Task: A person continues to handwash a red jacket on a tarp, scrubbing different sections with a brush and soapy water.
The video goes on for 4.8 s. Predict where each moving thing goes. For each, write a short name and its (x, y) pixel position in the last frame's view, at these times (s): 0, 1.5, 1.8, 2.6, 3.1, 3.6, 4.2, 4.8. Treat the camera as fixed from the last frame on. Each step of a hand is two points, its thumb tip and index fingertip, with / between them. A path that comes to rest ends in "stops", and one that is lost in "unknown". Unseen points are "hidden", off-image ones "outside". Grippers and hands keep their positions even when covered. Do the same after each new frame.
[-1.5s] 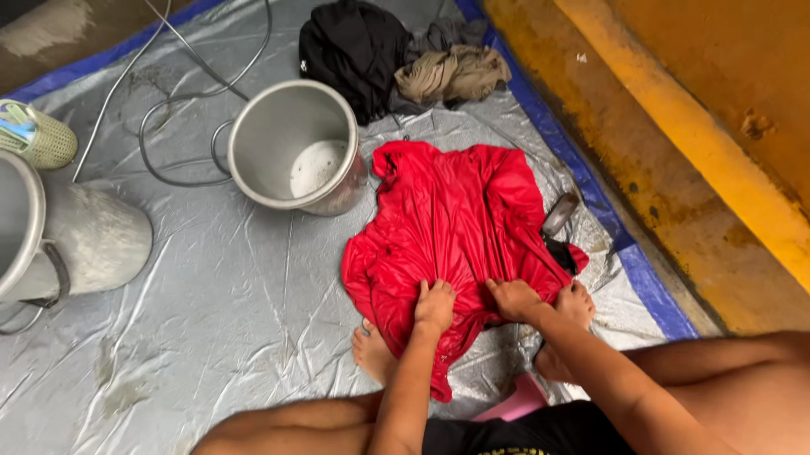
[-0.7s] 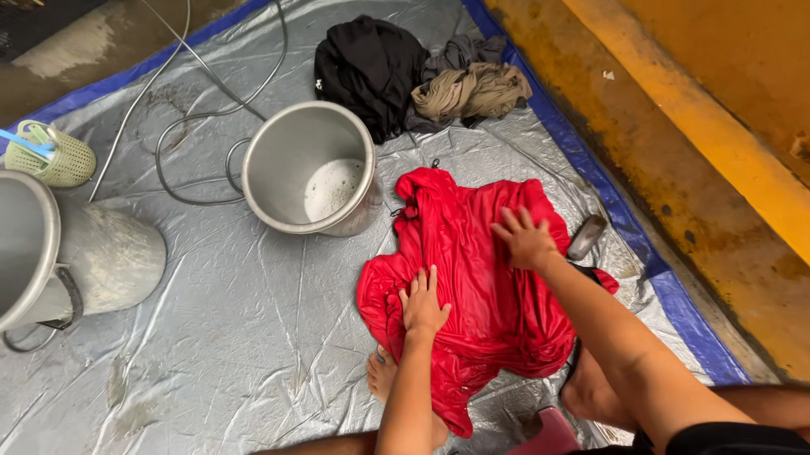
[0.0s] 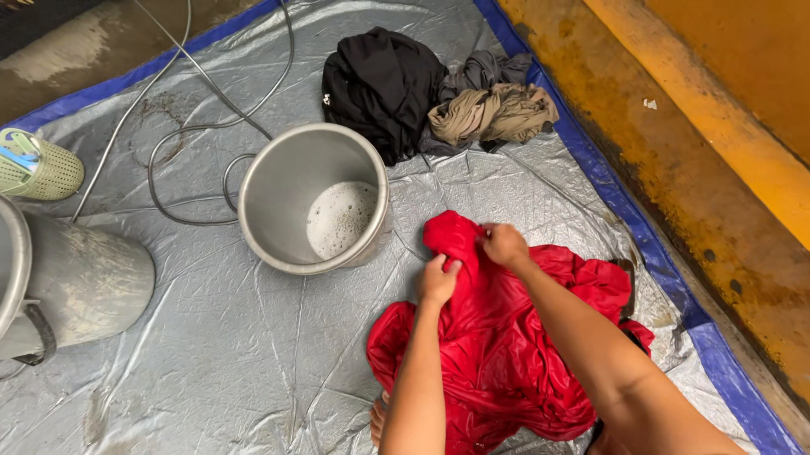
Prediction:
red jacket: (500, 335) (502, 312) (501, 324) (497, 312) (497, 308) (495, 315) (489, 315) (500, 311)
dark scrub brush: (624, 281) hidden (639, 282) (521, 263) (515, 254) (515, 259) (495, 294) (373, 287)
left hand: (467, 264)/(454, 257) (471, 314)/(458, 283) (443, 315)/(439, 285) (509, 352)/(499, 315) (511, 341)/(493, 299) (493, 367)/(461, 317) (491, 361)/(471, 314) (397, 302)/(390, 291)
right hand: (477, 243)/(477, 238) (607, 261)/(625, 248) (617, 289)/(655, 279) (514, 277)/(504, 252) (512, 268)/(497, 246) (515, 280)/(503, 253) (493, 314)/(491, 280) (390, 309)/(380, 279)

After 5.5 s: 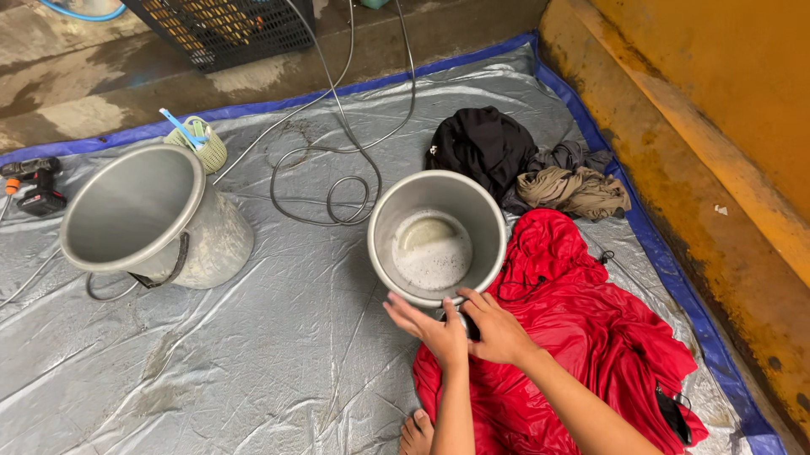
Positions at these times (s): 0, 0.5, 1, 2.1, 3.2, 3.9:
dark scrub brush: (470, 324) (481, 289) (472, 275) (521, 300) (519, 259) (565, 300)
grey bucket with soapy water: (437, 238) (452, 263) (478, 272) (429, 209) stops
left hand: (449, 305)/(389, 298) (453, 330)/(409, 306) (465, 346)/(431, 317) (519, 368)/(507, 332) (524, 378)/(514, 347) (540, 348)/(534, 318)
right hand: (468, 353)/(465, 323) (481, 311)/(479, 287) (468, 281)/(467, 278) (523, 323)/(517, 299) (506, 271)/(503, 251) (563, 321)/(552, 301)

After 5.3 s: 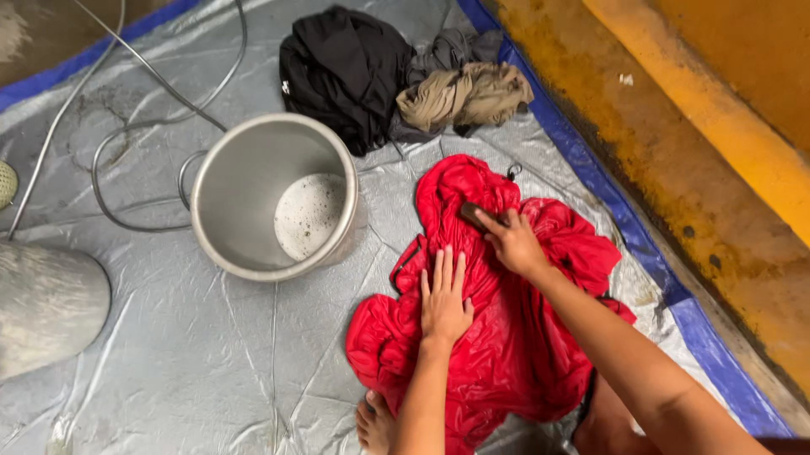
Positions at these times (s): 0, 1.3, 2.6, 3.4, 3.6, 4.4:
dark scrub brush: (481, 219) (437, 250) (486, 233) (437, 243) (432, 204) (448, 256)
left hand: (471, 309)/(463, 261) (478, 330)/(463, 290) (471, 294)/(442, 259) (480, 298)/(450, 272) (483, 298)/(450, 267) (470, 302)/(449, 270)
right hand: (483, 242)/(472, 217) (442, 267)/(413, 258) (487, 255)/(485, 226) (436, 260)/(423, 245) (429, 224)/(423, 203) (455, 276)/(446, 264)

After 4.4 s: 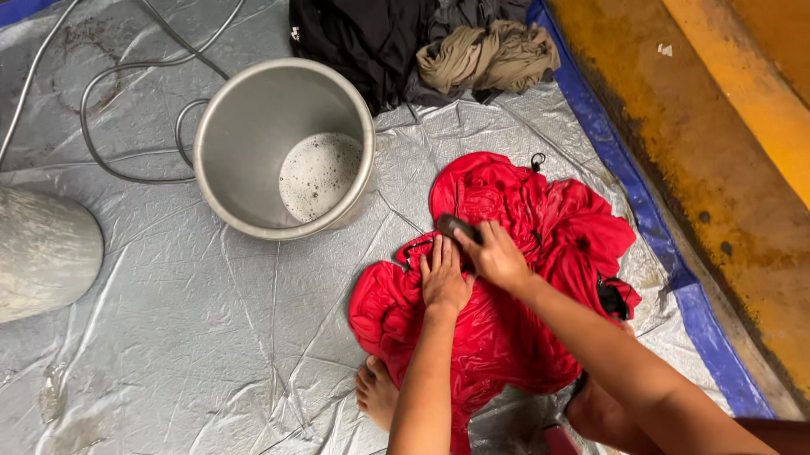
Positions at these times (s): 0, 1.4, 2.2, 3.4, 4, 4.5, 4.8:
dark scrub brush: (458, 231) (446, 231) (452, 191) (558, 190) (506, 230) (526, 192) (503, 201)
left hand: (476, 279)/(456, 246) (480, 280)/(456, 246) (481, 281)/(458, 245) (406, 245)/(405, 242) (483, 279)/(485, 261) (486, 286)/(485, 257) (487, 285)/(491, 258)
right hand: (464, 252)/(455, 240) (455, 246)/(437, 238) (452, 209)/(443, 193) (556, 199)/(569, 182) (519, 247)/(499, 235) (525, 208)/(516, 187) (506, 222)/(496, 212)

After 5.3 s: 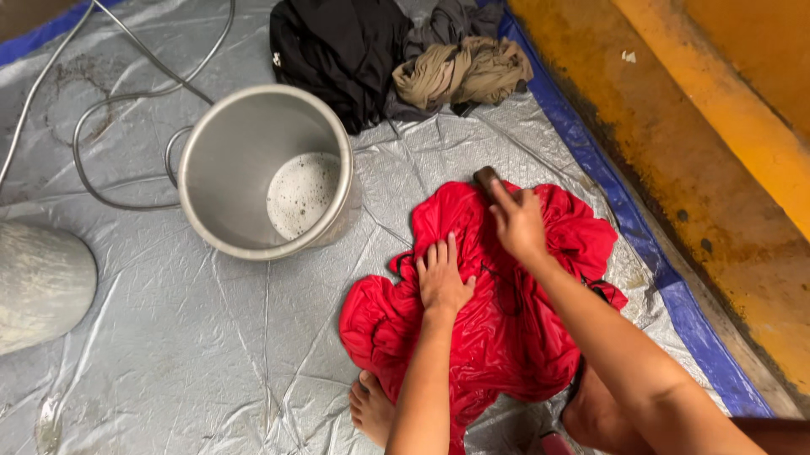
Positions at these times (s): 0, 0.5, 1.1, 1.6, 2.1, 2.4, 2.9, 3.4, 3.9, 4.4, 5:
red jacket: (483, 297) (489, 302) (487, 294) (485, 296) (488, 301) (482, 296) (481, 297) (482, 289) (475, 276) (465, 293) (465, 282)
dark scrub brush: (494, 187) (454, 213) (488, 187) (489, 180) (436, 235) (492, 172) (486, 203) (563, 221) (532, 206) (533, 251) (506, 185)
left hand: (475, 286)/(453, 244) (477, 288)/(450, 250) (475, 284)/(451, 247) (475, 288)/(452, 248) (477, 295)/(455, 257) (475, 289)/(454, 249) (475, 289)/(454, 249) (411, 191)/(406, 183) (502, 276)/(493, 240) (507, 292)/(506, 256) (491, 316)/(488, 302)
right hand: (489, 211)/(490, 183) (447, 230)/(457, 216) (485, 204)/(476, 185) (481, 192)/(477, 175) (444, 255)/(425, 244) (490, 194)/(483, 171) (488, 229)/(474, 207) (557, 241)/(573, 217) (529, 230)/(540, 203) (527, 277)/(540, 251) (506, 207)/(493, 182)

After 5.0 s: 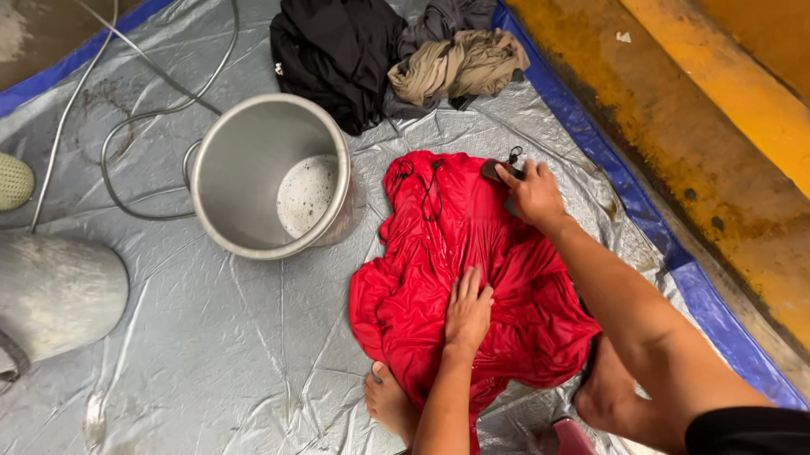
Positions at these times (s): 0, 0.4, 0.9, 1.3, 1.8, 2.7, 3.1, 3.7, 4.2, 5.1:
red jacket: (468, 272) (466, 271) (467, 270) (467, 274) (475, 260) (479, 261) (492, 257) (491, 253) (489, 244) (498, 254)
dark scrub brush: (502, 173) (487, 184) (508, 162) (466, 209) (454, 243) (464, 241) (499, 185) (472, 214) (480, 188) (480, 269)
left hand: (495, 304)/(492, 290) (491, 306)/(491, 290) (487, 313)/(495, 278) (500, 305)/(500, 267) (483, 303)/(483, 273) (446, 290)/(425, 267) (480, 292)/(463, 267) (471, 298)/(448, 268) (456, 240)/(421, 200) (416, 286)/(393, 281)
right hand: (504, 195)/(489, 171) (501, 199)/(476, 181) (501, 182)/(493, 155) (481, 223)/(453, 212) (463, 262)/(450, 254) (482, 262)/(456, 249) (496, 211)/(485, 185) (478, 240)/(463, 213) (482, 210)/(468, 190) (480, 299)/(494, 270)

